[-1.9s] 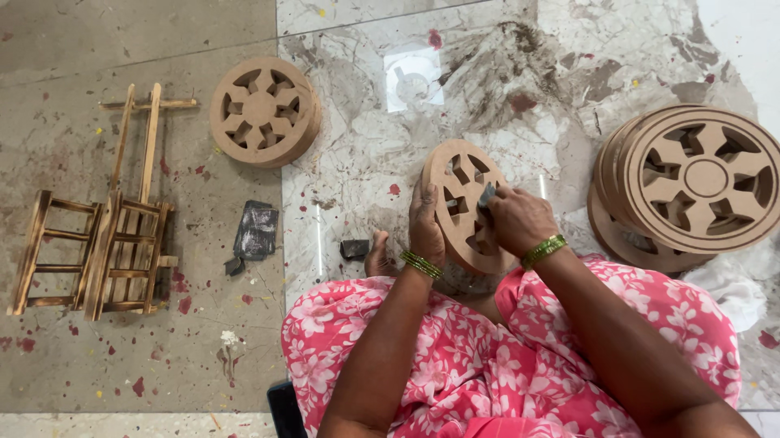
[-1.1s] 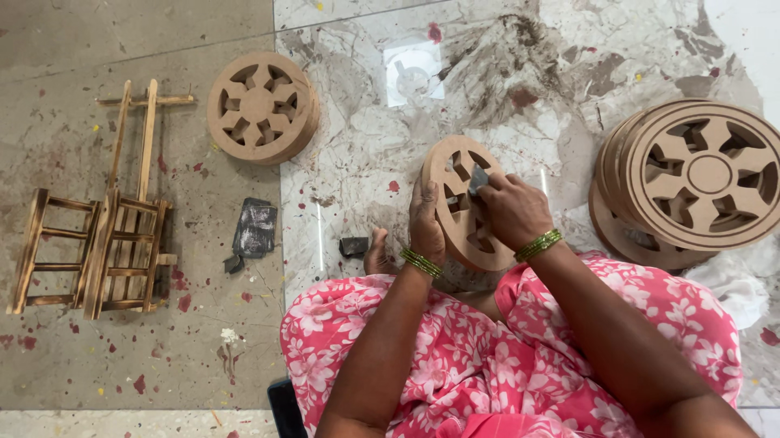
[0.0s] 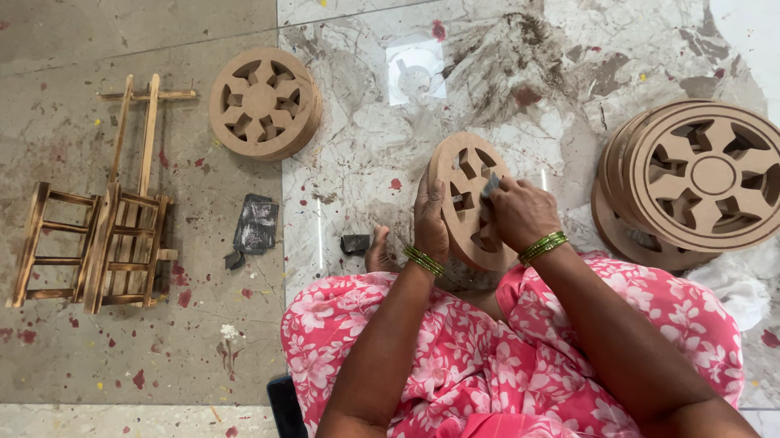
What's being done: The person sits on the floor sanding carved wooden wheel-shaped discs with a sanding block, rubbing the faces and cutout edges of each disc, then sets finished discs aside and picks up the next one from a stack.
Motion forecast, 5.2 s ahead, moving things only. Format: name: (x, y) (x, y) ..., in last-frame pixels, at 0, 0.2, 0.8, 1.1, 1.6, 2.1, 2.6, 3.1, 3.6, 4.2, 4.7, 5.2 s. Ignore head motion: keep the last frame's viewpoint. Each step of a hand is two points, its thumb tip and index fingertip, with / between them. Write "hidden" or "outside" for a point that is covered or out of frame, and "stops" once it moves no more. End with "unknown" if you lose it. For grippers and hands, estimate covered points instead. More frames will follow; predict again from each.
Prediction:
carved wooden wheel disc: (475, 201) (475, 201) (476, 200) (478, 199) (478, 200) (481, 198) (481, 199) (477, 187) (469, 172) (458, 175) (462, 184) (468, 223)
dark sanding pad: (491, 186) (486, 197) (488, 183) (494, 207) (493, 204) (496, 203) (487, 194) (513, 167) (536, 155) (538, 172) (540, 180) (519, 217)
left hand: (436, 180)/(440, 158) (436, 179)/(442, 158) (440, 180)/(448, 159) (442, 181)/(447, 160) (440, 180)/(444, 158) (446, 181)/(451, 159) (447, 182)/(451, 160) (438, 176)/(424, 169) (421, 175)/(407, 162) (434, 186)/(416, 174) (431, 193)/(419, 181) (422, 202)/(427, 204)
right hand: (486, 207)/(495, 203) (486, 222)/(493, 216) (483, 205)/(495, 206) (492, 230)/(502, 226) (492, 226)/(500, 223) (497, 221)/(500, 220) (490, 217)/(494, 213) (522, 169)/(522, 161) (548, 154)/(543, 151) (553, 165)/(546, 163) (559, 177)/(552, 172) (539, 220)/(545, 219)

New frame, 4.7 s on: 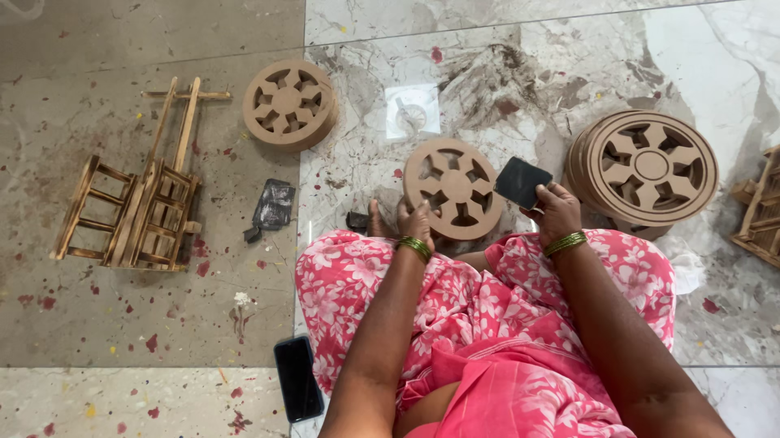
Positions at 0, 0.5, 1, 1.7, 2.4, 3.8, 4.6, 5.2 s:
carved wooden wheel disc: (455, 186) (459, 210) (449, 188) (490, 189) (493, 183) (554, 104) (655, 166) (659, 165)
dark sanding pad: (522, 183) (504, 209) (473, 203) (499, 178) (496, 178) (480, 230) (470, 232) (491, 241)
left hand: (428, 193)/(417, 184) (420, 196)/(424, 199) (445, 178)/(434, 157) (482, 217)/(476, 211) (479, 208)/(479, 196) (501, 125)/(489, 109) (611, 180)/(572, 165) (337, 174)/(305, 132)
right hand: (538, 180)/(532, 176) (520, 211)/(526, 211) (484, 214)/(487, 207) (520, 184)/(504, 179) (514, 195)/(491, 190) (490, 219)/(482, 207) (485, 233)/(476, 219) (499, 237)/(491, 225)

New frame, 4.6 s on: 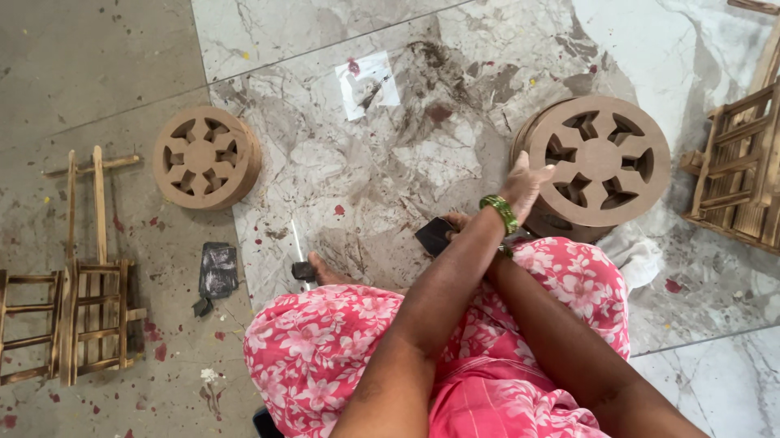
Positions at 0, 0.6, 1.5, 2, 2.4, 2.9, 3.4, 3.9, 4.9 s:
dark sanding pad: (435, 236) (458, 239) (457, 218) (482, 187) (489, 185) (481, 188) (476, 181) (413, 210) (401, 208)
carved wooden wheel disc: (200, 156) (201, 157) (272, 137) (382, 184) (378, 206) (381, 195) (399, 215) (413, 227) (418, 225)
left hand: (561, 165)/(523, 148) (287, 204)/(240, 169) (314, 170)/(288, 143) (381, 191)/(381, 154) (346, 187)/(344, 160) (349, 186)/(346, 171) (356, 182)/(384, 182) (420, 221)/(406, 191) (414, 222)/(402, 199)
right hand: (450, 235)/(439, 221) (466, 235)/(456, 222) (465, 212)/(457, 200) (490, 179)/(495, 162) (497, 181)/(501, 163) (485, 180)/(489, 174) (479, 180)/(477, 172) (422, 226)/(403, 208) (408, 209)/(398, 198)

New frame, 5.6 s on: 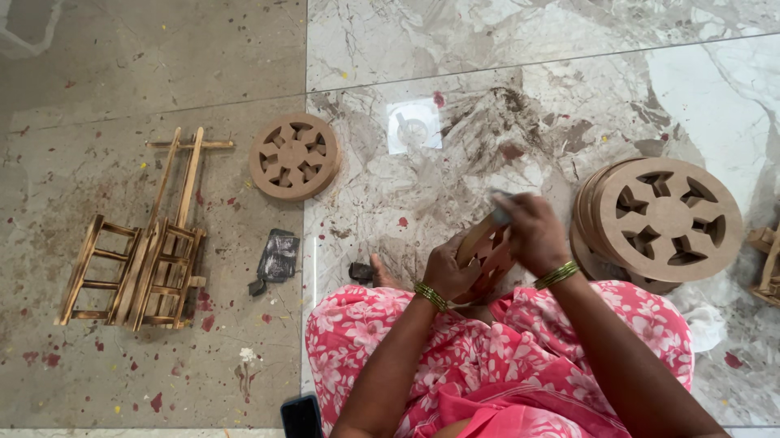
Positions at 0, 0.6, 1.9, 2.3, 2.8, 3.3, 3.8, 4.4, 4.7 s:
dark sanding pad: (502, 208) (541, 209) (506, 223) (496, 222) (496, 227) (495, 225) (508, 218) (543, 217) (503, 220)
carved wooden wheel disc: (486, 253) (512, 250) (493, 238) (498, 240) (498, 241) (499, 242) (483, 241) (510, 235) (500, 233)
left hand: (478, 261)/(474, 235) (502, 265)/(495, 246) (495, 242)/(478, 227) (490, 241)/(485, 223) (493, 239)/(483, 226) (494, 243)/(485, 232) (477, 243)/(462, 225) (497, 245)/(483, 231) (497, 236)/(487, 218)
right hand: (510, 217)/(493, 194) (542, 214)/(542, 217) (518, 229)/(504, 206) (511, 229)/(493, 209) (519, 231)/(489, 216) (517, 233)/(493, 215) (521, 233)/(504, 203) (550, 233)/(541, 203) (525, 234)/(504, 210)

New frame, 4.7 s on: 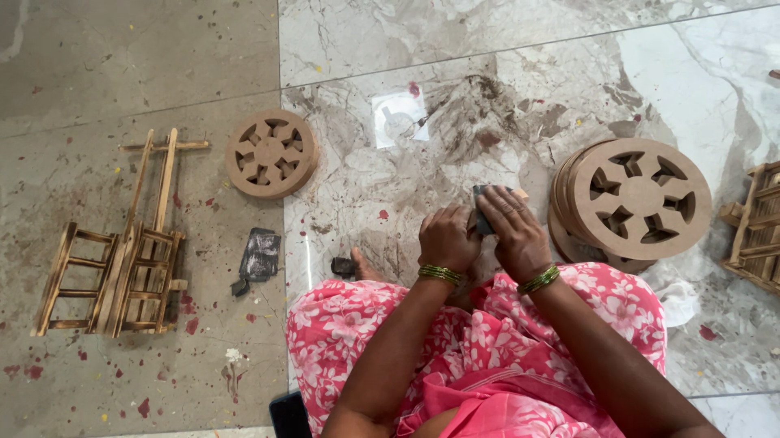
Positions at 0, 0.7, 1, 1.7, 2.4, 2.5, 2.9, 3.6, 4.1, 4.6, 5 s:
dark sanding pad: (484, 208) (505, 201) (490, 202) (487, 206) (525, 201) (495, 202) (511, 193) (513, 202) (498, 198) (516, 196) (501, 193)
carved wooden wheel disc: (483, 221) (482, 224) (477, 219) (466, 229) (494, 222) (482, 227) (491, 224) (472, 225) (482, 217) stops
left hand: (480, 225)/(469, 207) (477, 229)/(460, 218) (472, 222)/(457, 209) (457, 240)/(446, 223) (480, 238)/(472, 225) (478, 233)/(472, 221) (482, 238)/(471, 223) (464, 239)/(445, 224) (470, 227)/(465, 215) (463, 235)/(460, 212) (471, 232)/(464, 215)
right hand: (506, 220)/(484, 198) (522, 213)/(498, 188) (512, 213)/(486, 192) (503, 221)/(482, 194) (537, 216)/(522, 189) (516, 214)/(491, 198) (530, 211)/(507, 186) (527, 225)/(509, 194) (520, 212)/(495, 187) (525, 211)/(509, 183) (520, 208)/(495, 185)

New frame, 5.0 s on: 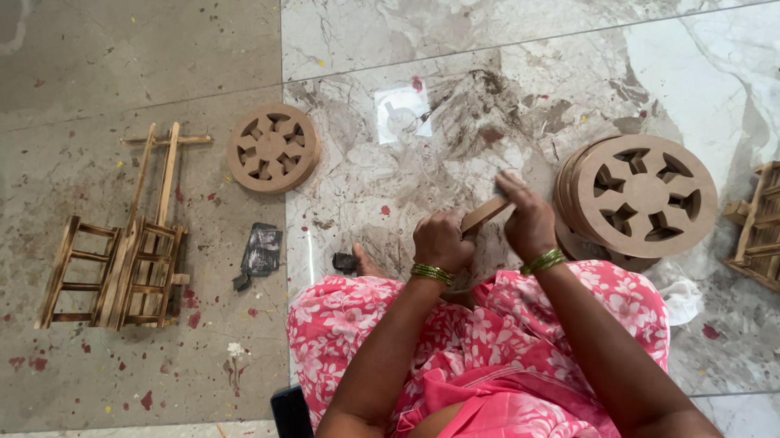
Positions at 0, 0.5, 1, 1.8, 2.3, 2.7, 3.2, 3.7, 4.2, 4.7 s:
dark sanding pad: (503, 190) (501, 188) (498, 198) (503, 192) (522, 192) (504, 189) (489, 191) (484, 202) (495, 192) (490, 192)
carved wooden wheel disc: (484, 214) (482, 217) (469, 216) (484, 211) (488, 210) (484, 216) (475, 218) (460, 224) (478, 219) (477, 211)
left hand: (473, 228)/(466, 212) (468, 230)/(464, 214) (448, 227)/(442, 217) (474, 219)/(469, 207) (471, 227)/(464, 210) (471, 232)/(465, 215) (477, 224)/(467, 214) (440, 238)/(441, 221) (468, 229)/(463, 211) (469, 219)/(462, 201)
right hand: (523, 205)/(498, 181) (520, 205)/(493, 188) (506, 210)/(494, 187) (525, 206)/(501, 187) (529, 208)/(518, 182) (518, 202)/(497, 186) (501, 209)/(475, 195) (499, 214)/(488, 188) (516, 209)/(492, 186) (492, 218)/(465, 204)

